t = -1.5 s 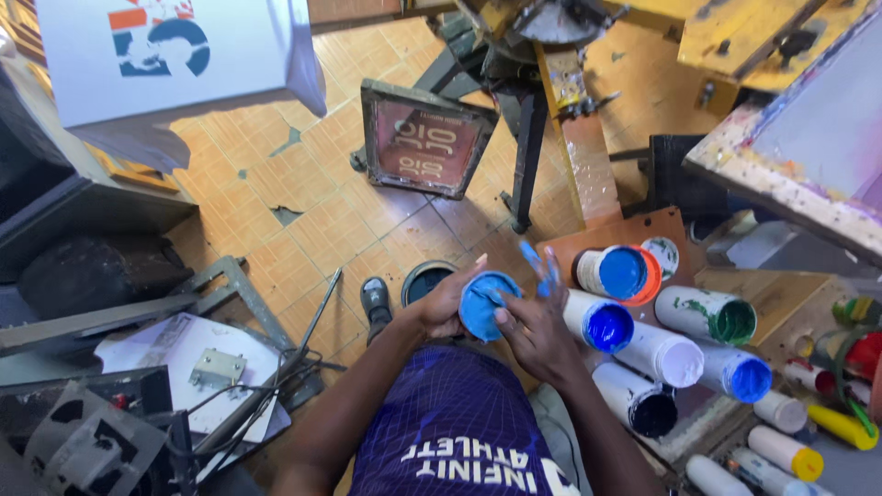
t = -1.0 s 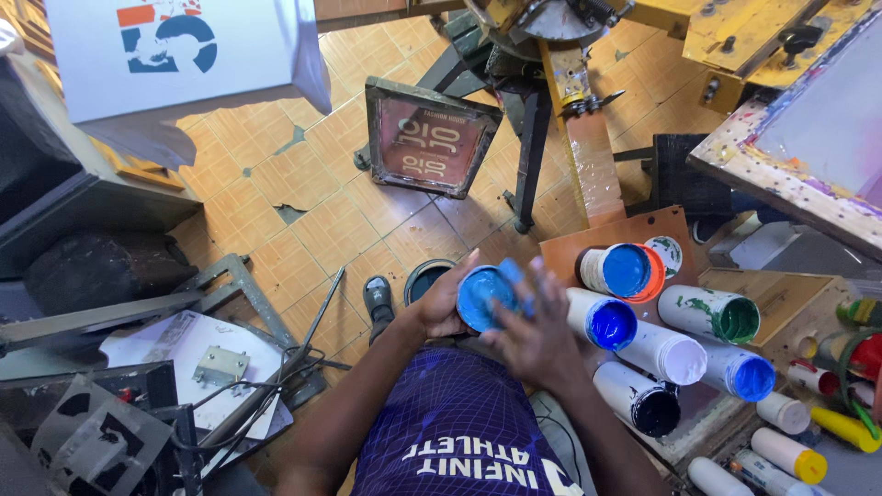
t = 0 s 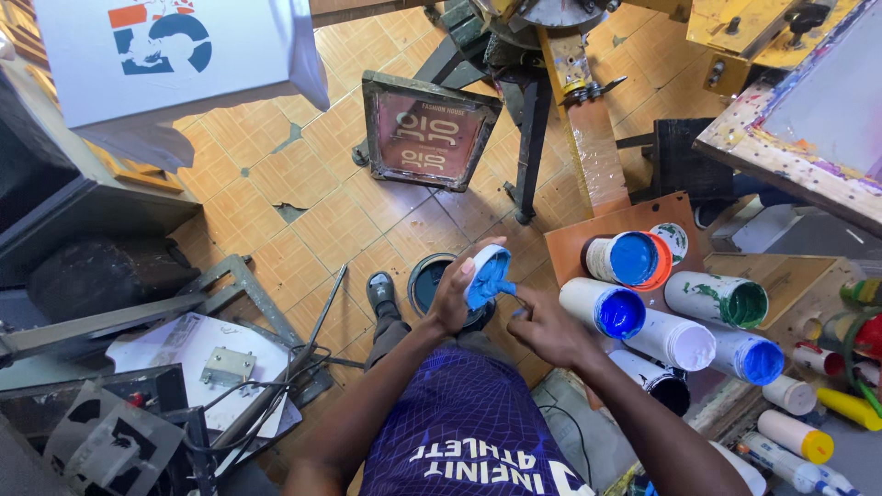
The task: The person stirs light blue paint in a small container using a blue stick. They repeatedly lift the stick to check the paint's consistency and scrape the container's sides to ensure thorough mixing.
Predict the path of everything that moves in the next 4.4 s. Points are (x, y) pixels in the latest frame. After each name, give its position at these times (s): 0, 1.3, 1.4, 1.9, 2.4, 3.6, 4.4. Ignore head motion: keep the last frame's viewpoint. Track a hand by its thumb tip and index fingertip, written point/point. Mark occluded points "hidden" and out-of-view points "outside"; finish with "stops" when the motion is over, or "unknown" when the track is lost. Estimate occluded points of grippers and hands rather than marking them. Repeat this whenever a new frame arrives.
small white container of light blue paint: (487, 277) (474, 273) (471, 274) (475, 274) (467, 273) (427, 280) (260, 197)
left hand: (470, 265)/(502, 233) (443, 241)/(498, 246) (441, 250)/(494, 245) (446, 245)/(493, 251) (437, 240)/(495, 245) (393, 262)/(428, 270) (240, 170)/(252, 201)
right hand: (513, 325)/(485, 290) (470, 328)/(468, 285) (487, 329)/(482, 288) (474, 314)/(471, 284) (499, 303)/(484, 272) (435, 307)/(426, 287) (292, 216)/(284, 203)

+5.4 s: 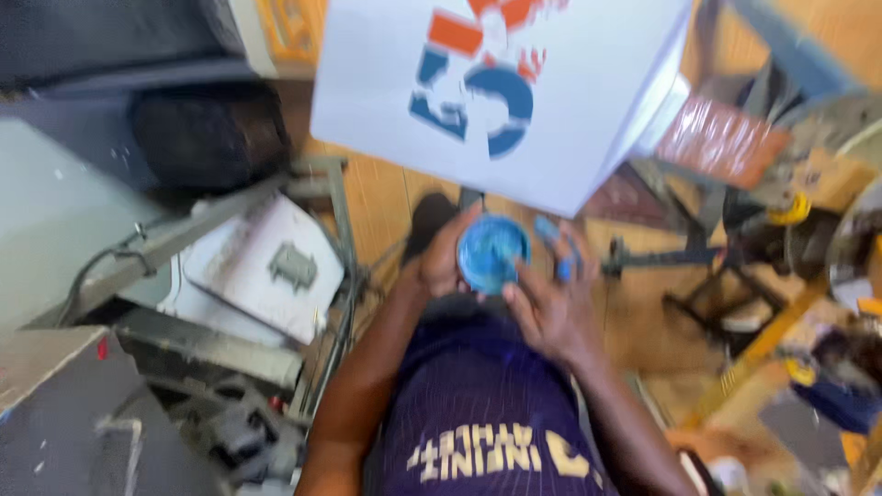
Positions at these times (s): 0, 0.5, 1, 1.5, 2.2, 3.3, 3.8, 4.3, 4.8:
small white container of light blue paint: (493, 254) (473, 189) (385, 99) (296, 33) outside outside outside outside outside
left hand: (473, 207)/(502, 256) (461, 132)/(467, 201) (379, 29)/(381, 108) outside/(310, 39) outside outside outside outside outside
right hand: (506, 288)/(512, 263) (475, 233)/(483, 208) (360, 137)/(377, 105) (282, 59)/(283, 23) outside outside outside outside outside

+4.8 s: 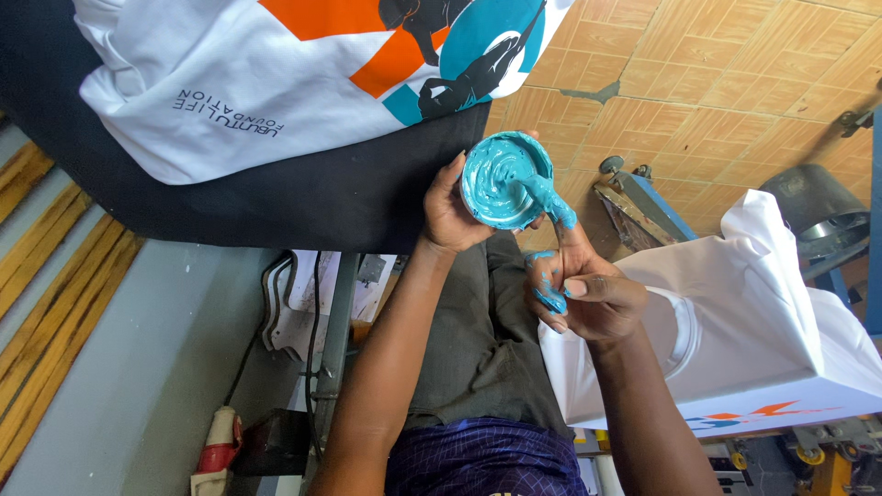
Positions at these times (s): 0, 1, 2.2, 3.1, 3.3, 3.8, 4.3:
small white container of light blue paint: (506, 180) (498, 183) (625, 395) outside outside outside outside
left hand: (465, 146)/(508, 139) (451, 131)/(495, 153) (622, 369)/(666, 374) outside outside outside outside
right hand: (574, 299)/(536, 197) (552, 302)/(530, 202) (583, 461)/(620, 428) outside/(644, 490) outside outside outside

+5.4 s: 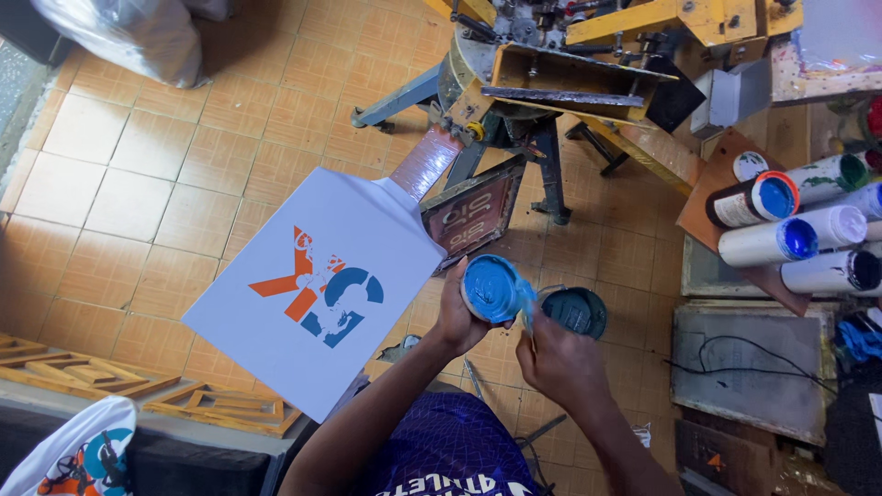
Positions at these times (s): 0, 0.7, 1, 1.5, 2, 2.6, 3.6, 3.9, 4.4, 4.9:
small white container of light blue paint: (491, 288) (496, 284) (494, 283) (510, 285) (508, 286) (507, 292) (512, 300) (516, 303) (528, 312) (535, 342)
left hand: (463, 258)/(508, 274) (475, 252)/(500, 289) (477, 254)/(499, 286) (482, 254)/(538, 261) (480, 257)/(529, 260) (481, 259)/(539, 271) (500, 267)/(523, 302) (507, 273)/(525, 304) (513, 269)/(536, 298) (536, 299)/(560, 350)
right hand: (525, 336)/(526, 292) (557, 341)/(520, 312) (575, 345)/(535, 331) (564, 386)/(528, 302) (541, 386)/(514, 317) (580, 407)/(551, 323) (592, 334)/(564, 321) (610, 342)/(576, 339) (585, 354)/(585, 335) (606, 336)/(585, 343)

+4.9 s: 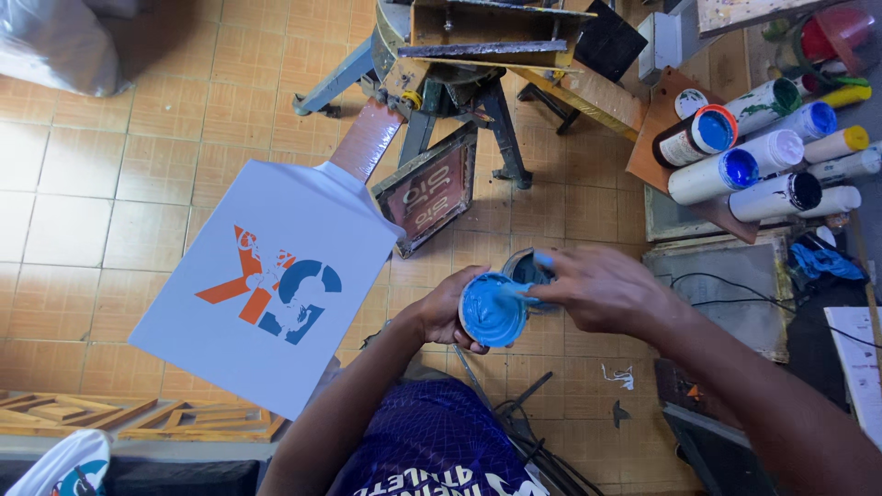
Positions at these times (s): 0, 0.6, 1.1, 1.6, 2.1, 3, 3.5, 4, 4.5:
small white container of light blue paint: (492, 309) (492, 305) (504, 280) (513, 299) (552, 314) (605, 277) (613, 247) (619, 220) (664, 234)
left hand: (487, 266)/(518, 313) (494, 260)/(498, 306) (491, 251)/(517, 261) (500, 288)/(522, 261) (520, 261)/(553, 276) (605, 245)/(622, 247) (609, 209)/(629, 222) (618, 190)/(628, 187) (653, 209)/(652, 195)
right hand: (554, 291)/(536, 301) (553, 281)/(525, 289) (561, 300)/(541, 276) (517, 330)/(508, 295) (557, 366)/(560, 335) (664, 288)/(649, 251) (663, 281)/(641, 251) (656, 253)/(643, 223) (678, 289)/(665, 259)

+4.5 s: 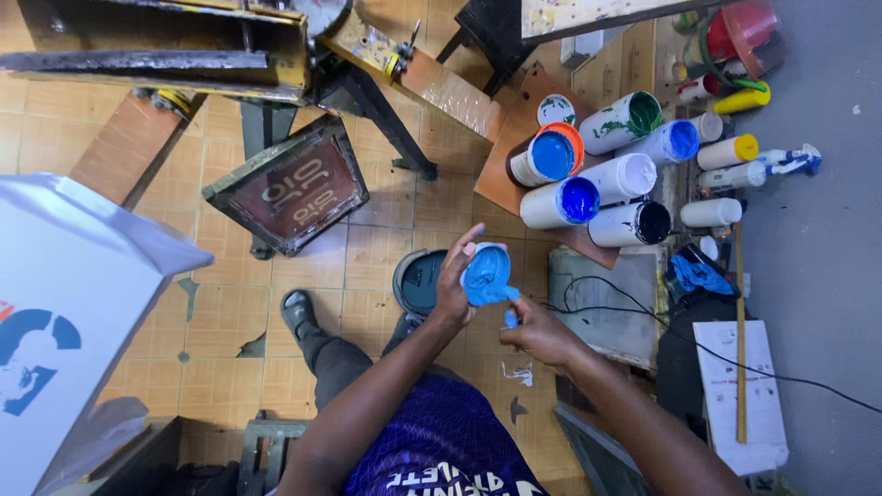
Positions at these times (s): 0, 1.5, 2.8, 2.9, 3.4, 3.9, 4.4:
small white container of light blue paint: (485, 274) (440, 250) (433, 234) (435, 235) (428, 269) (434, 269) (430, 278)
left hand: (471, 247)/(480, 226) (415, 218)/(441, 205) (406, 206)/(412, 212) (403, 207)/(420, 196) (398, 244)/(429, 211) (411, 248)/(418, 217) (411, 241)/(440, 228)
right hand: (494, 339)/(491, 299) (471, 323)/(481, 322) (510, 307)/(491, 302) (517, 320)/(496, 290) (479, 322)/(482, 309) (437, 344)/(435, 319) (426, 322)/(426, 280)

